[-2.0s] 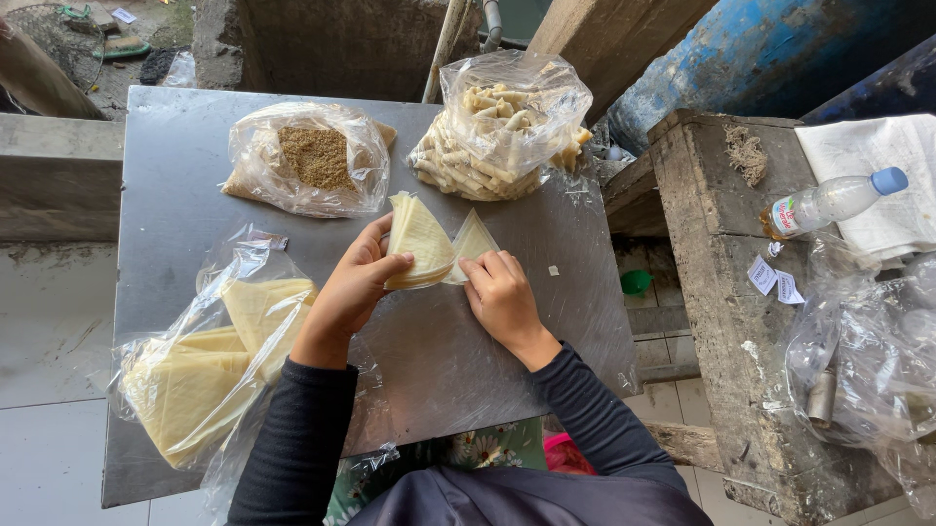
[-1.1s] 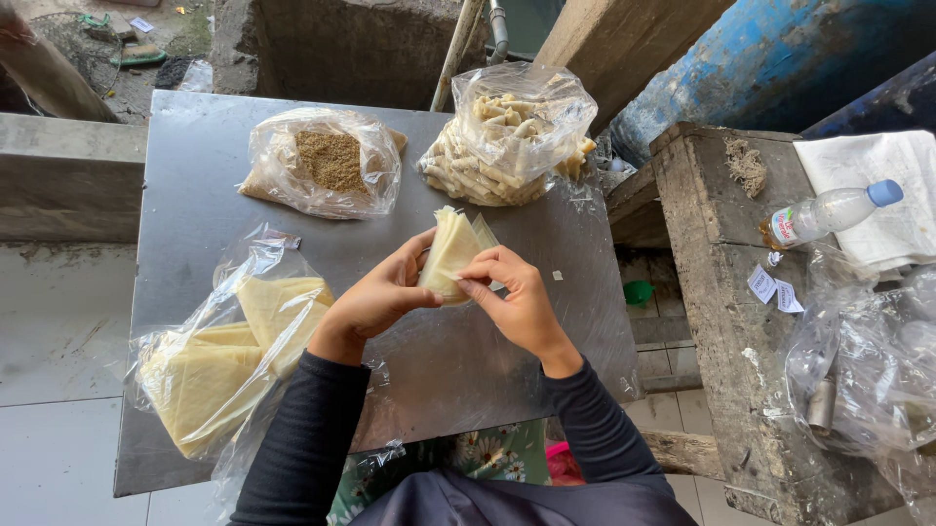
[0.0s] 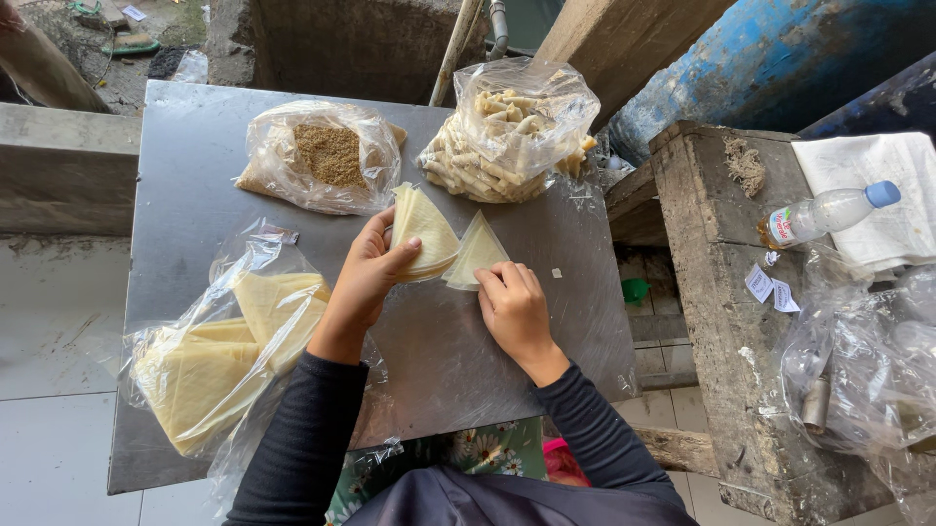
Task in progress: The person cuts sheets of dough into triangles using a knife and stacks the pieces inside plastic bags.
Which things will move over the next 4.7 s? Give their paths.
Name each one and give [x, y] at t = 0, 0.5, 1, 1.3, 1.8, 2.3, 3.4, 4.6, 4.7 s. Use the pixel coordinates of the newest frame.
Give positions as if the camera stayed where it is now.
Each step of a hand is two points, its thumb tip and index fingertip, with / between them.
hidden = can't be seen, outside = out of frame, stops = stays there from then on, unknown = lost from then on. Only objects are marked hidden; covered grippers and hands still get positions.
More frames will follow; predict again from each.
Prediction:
stack of triangular dough sheets: [423, 235] [423, 236] [425, 237] [431, 240] [463, 254] [464, 259] [471, 256] [470, 259] [463, 255]
thin triangular dough sheet: [477, 254] [478, 255] [481, 258] [489, 283] stops
thin triangular dough sheet: hidden hidden hidden hidden hidden hidden hidden [485, 261] [514, 254]
left hand: [415, 239]/[409, 206] [417, 240]/[410, 207] [419, 242]/[412, 208] [422, 240]/[420, 213] [452, 299]/[466, 238] [458, 298]/[465, 238] [459, 297]/[469, 234] [465, 280]/[464, 228] [458, 274]/[454, 222]
right hand: [484, 285]/[478, 271] [478, 291]/[472, 279] [479, 294]/[472, 282] [463, 307]/[471, 285] [461, 302]/[458, 278] [468, 296]/[464, 288] [470, 293]/[474, 288] [488, 278]/[490, 273] [536, 259]/[533, 255]

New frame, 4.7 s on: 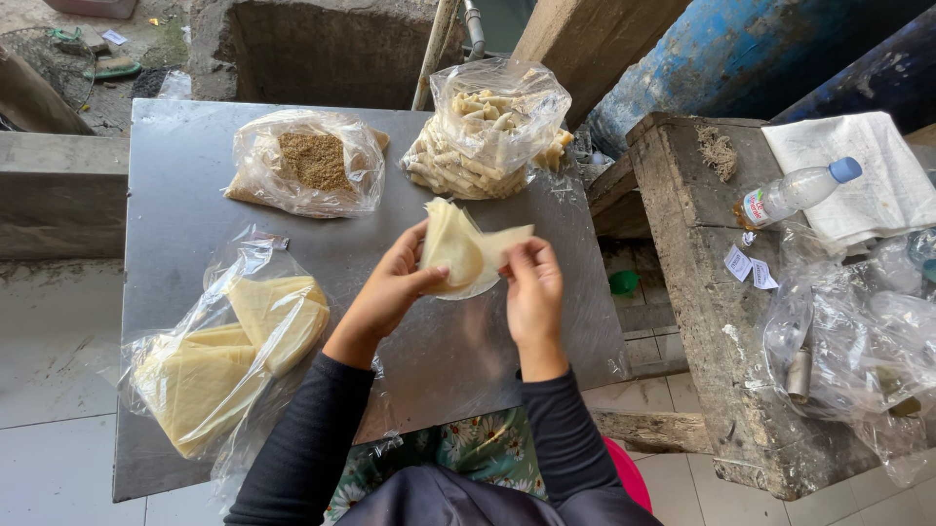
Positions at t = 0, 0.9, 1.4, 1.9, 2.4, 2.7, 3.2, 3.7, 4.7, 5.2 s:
stack of triangular dough sheets: [450, 248] [408, 218] [411, 220] [447, 235] [415, 222] [414, 224] [418, 227] [421, 228] [455, 255] [413, 225]
thin triangular dough sheet: [500, 245] [464, 260] [465, 261] [467, 267] [468, 274] hidden hidden hidden hidden hidden
thin triangular dough sheet: hidden hidden hidden hidden [512, 222] [467, 275] [466, 276] [466, 277] [457, 309] hidden
left hand: [446, 266]/[440, 218] [408, 237]/[390, 193] [413, 240]/[397, 196] [446, 257]/[436, 215] [414, 235]/[398, 198] [415, 236]/[399, 199] [419, 238]/[404, 201] [420, 239]/[408, 204] [453, 277]/[453, 235] [411, 237]/[394, 198]
right hand: [521, 248]/[518, 245] [467, 290]/[455, 284] [462, 296]/[455, 286] [443, 277]/[456, 258] [514, 242]/[510, 232] [480, 293]/[466, 282] [474, 301]/[462, 289] [462, 310]/[458, 296] [461, 287]/[467, 278] [492, 290]/[482, 276]

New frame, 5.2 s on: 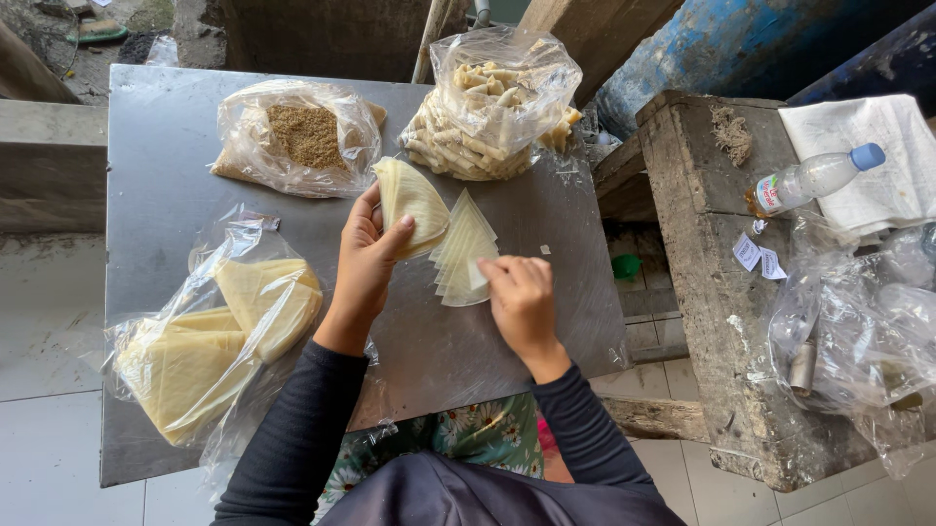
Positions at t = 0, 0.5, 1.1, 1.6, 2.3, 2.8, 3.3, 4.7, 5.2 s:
stack of triangular dough sheets: [411, 206] [416, 210] [438, 223] [467, 240] [468, 236] [468, 242] [426, 204] [431, 208] [440, 215]
thin triangular dough sheet: [475, 267] [474, 273] [464, 301] [464, 301] [464, 301] [464, 301] hidden hidden hidden
thin triangular dough sheet: hidden hidden hidden hidden hidden [477, 253] [469, 281] [469, 285] [463, 303]
left hand: [409, 218]/[392, 176] [415, 220]/[399, 179] [416, 217]/[429, 193] [453, 282]/[461, 219] [456, 279]/[463, 217] [455, 275]/[464, 218] [418, 237]/[407, 181] [425, 239]/[415, 186] [433, 246]/[427, 191]
right hand: [493, 276]/[482, 261] [472, 297]/[463, 283] [502, 273]/[503, 250] [466, 285]/[465, 267] [467, 283]/[469, 269] [481, 267]/[487, 260] [495, 286]/[488, 271] [474, 312]/[467, 297] [465, 315]/[475, 285]

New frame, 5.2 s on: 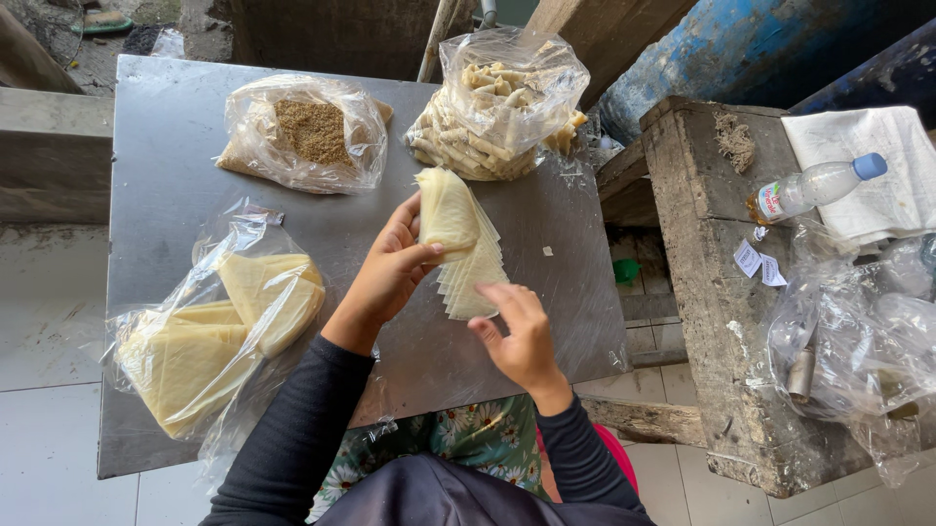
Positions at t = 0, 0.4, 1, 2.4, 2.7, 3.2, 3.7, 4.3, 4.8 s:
stack of triangular dough sheets: [446, 213] [471, 232] [474, 238] [469, 238] [453, 228] [445, 221] [436, 214] [444, 218] [475, 238]
thin triangular dough sheet: hidden hidden hidden [489, 268] [542, 224] [482, 285] [483, 289] [480, 306] [480, 306]
left hand: [439, 244]/[433, 190] [465, 278]/[466, 213] [473, 267]/[471, 215] [472, 259]/[464, 215] [451, 237]/[440, 201] unknown
right hand: [469, 314]/[480, 284] [480, 269]/[479, 256] [481, 273]/[480, 265] [473, 274]/[480, 262] [547, 241]/[548, 235] [491, 305]/[482, 288] [476, 315]/[467, 302] [458, 332]/[465, 305] [483, 279]/[483, 267]

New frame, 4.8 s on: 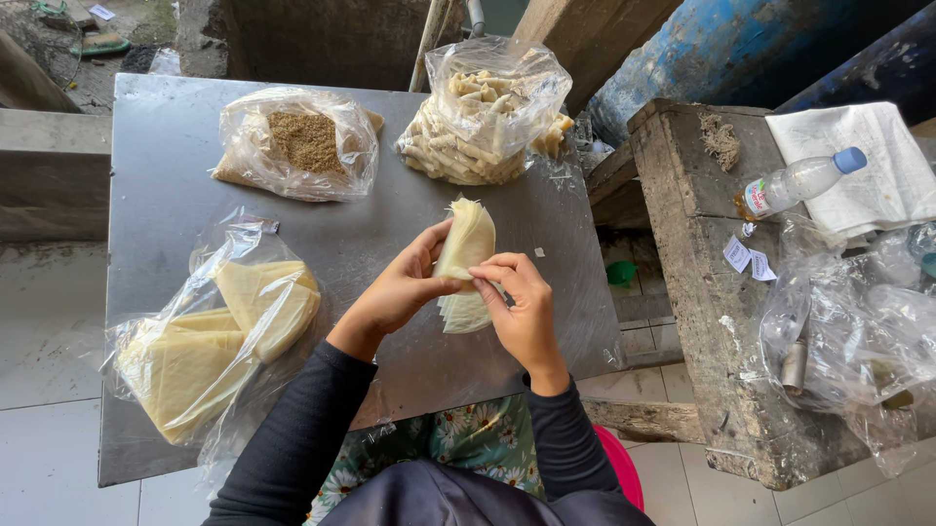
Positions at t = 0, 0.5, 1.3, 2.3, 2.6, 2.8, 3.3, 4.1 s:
stack of triangular dough sheets: [467, 241] [468, 252] [426, 219] [431, 222] [456, 237] [473, 241] [471, 251] [435, 219]
thin triangular dough sheet: hidden [489, 255] [472, 299] [471, 301] [464, 317] [464, 317] [464, 317] hidden
thin triangular dough sheet: hidden hidden hidden hidden hidden hidden [490, 256] [474, 307]
left hand: [459, 284]/[463, 222] [466, 274]/[466, 224] [423, 230]/[408, 193] [423, 228]/[415, 196] [436, 256]/[442, 209] [457, 278]/[461, 220] [466, 278]/[468, 225] [427, 241]/[416, 191]
right hand: [474, 281]/[474, 269] [492, 265]/[494, 264] [490, 305]/[485, 292] [476, 330]/[471, 317] [484, 305]/[486, 285] [471, 285]/[476, 270] [486, 275]/[490, 265] [490, 333]/[480, 316]

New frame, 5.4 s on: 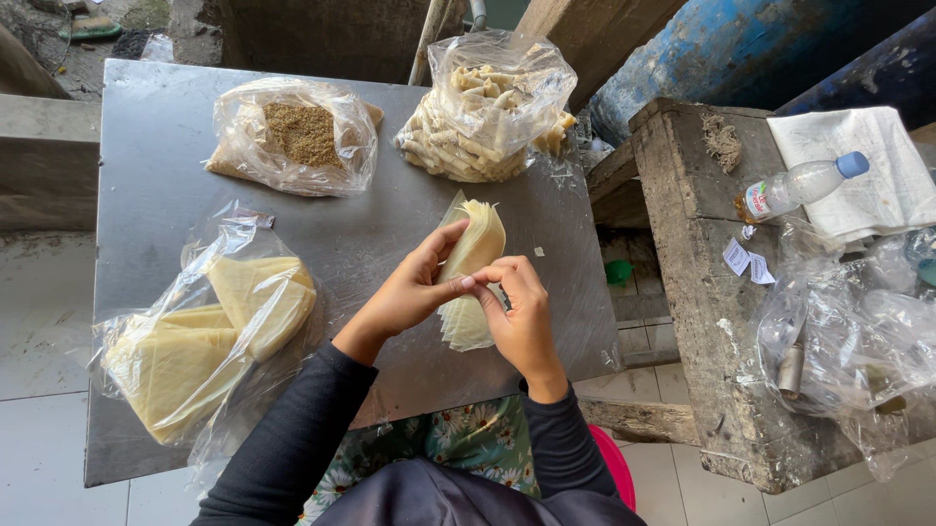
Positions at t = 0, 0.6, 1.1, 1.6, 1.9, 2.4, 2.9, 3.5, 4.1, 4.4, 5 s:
stack of triangular dough sheets: [475, 245] [474, 254] [447, 228] [444, 224] [439, 220] [439, 219] [433, 215] [435, 216] stops
thin triangular dough sheet: hidden [494, 256] [516, 258] [507, 266] [508, 262] [500, 264] [513, 276] [483, 315] [483, 322] [482, 323] [483, 331]
left hand: [473, 281]/[471, 223] [473, 275]/[471, 226] [442, 239]/[430, 196] [441, 237]/[429, 195] [435, 234]/[421, 192] [436, 233]/[421, 190] [431, 229]/[416, 185] [431, 229]/[418, 187] [433, 231]/[419, 188] stops
right hand: [475, 285]/[480, 278] [478, 281]/[483, 274] [561, 250]/[554, 251] [502, 244]/[501, 232] [508, 242]/[507, 226] [493, 242]/[496, 230] [525, 266]/[514, 262] [501, 322]/[501, 307] [501, 332]/[503, 316] [496, 334]/[500, 321] [501, 334]/[497, 323]

